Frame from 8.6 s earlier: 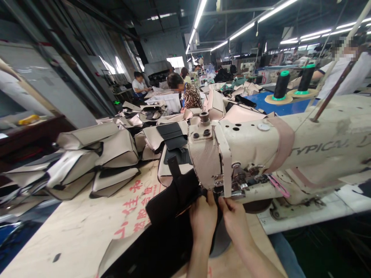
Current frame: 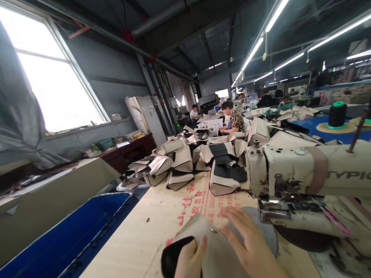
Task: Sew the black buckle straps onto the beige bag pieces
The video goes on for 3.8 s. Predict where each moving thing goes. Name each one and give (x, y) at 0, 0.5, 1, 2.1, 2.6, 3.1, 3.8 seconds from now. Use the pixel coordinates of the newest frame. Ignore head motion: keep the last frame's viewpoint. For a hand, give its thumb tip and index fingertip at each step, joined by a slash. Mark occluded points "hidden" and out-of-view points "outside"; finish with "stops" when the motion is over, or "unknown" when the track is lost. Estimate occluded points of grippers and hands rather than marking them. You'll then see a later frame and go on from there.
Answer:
beige bag with black lining and buckle straps: (203, 251) (207, 233) (239, 250) (253, 234) (248, 229) (249, 234) (252, 233)
left hand: (206, 230)/(202, 250) (203, 228)/(209, 232) (221, 241)/(220, 238) (243, 220)/(256, 215) (243, 218)/(253, 219) (243, 219)/(248, 224) (246, 215)/(249, 219)
right hand: (227, 231)/(222, 215) (241, 249)/(242, 230) (258, 221)/(249, 214) (260, 227)/(261, 235) (257, 224)/(254, 223) (260, 228)/(251, 225) (257, 220)/(250, 220)

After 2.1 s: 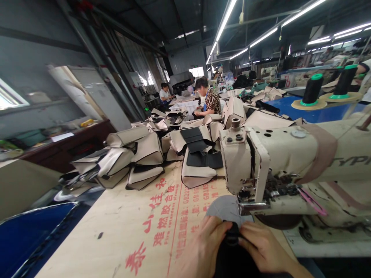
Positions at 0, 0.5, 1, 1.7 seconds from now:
beige bag with black lining and buckle straps: (233, 255) (226, 249) (228, 255) (231, 256)
left hand: (220, 239)/(235, 228) (219, 236)/(232, 234) (219, 238)/(226, 242) (223, 231)/(228, 235)
right hand: (240, 240)/(242, 247) (237, 237)/(233, 233) (240, 240)/(230, 237) (237, 232)/(228, 233)

